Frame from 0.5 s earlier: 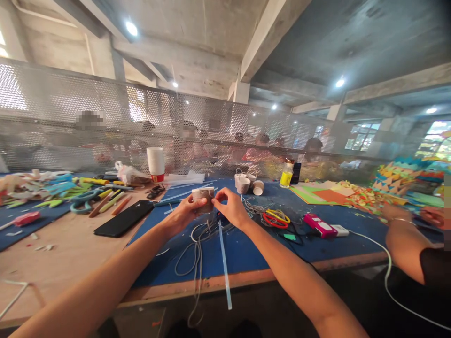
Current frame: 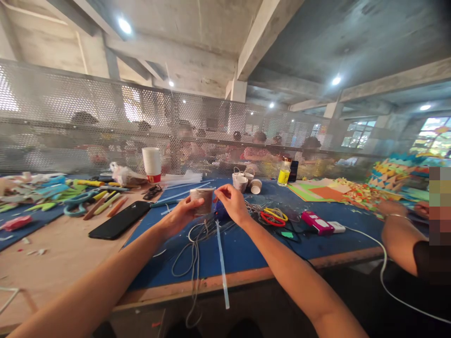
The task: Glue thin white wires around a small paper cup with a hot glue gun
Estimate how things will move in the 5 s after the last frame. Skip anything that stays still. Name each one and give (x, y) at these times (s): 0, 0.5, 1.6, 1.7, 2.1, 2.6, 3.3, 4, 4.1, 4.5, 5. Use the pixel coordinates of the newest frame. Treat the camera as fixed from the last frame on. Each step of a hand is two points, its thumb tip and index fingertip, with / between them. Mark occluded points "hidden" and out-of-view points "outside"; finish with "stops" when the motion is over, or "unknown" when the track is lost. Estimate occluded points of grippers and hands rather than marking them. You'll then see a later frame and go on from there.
right hand: (215, 190)/(217, 194) (216, 190)/(219, 194) (216, 192)/(219, 196) (216, 193)/(219, 196) (216, 193)/(219, 196) (215, 193)/(220, 196) (218, 191)/(217, 194) (212, 198)/(211, 196) (209, 200)/(208, 199) (204, 209)/(199, 207) (220, 205)/(217, 204)

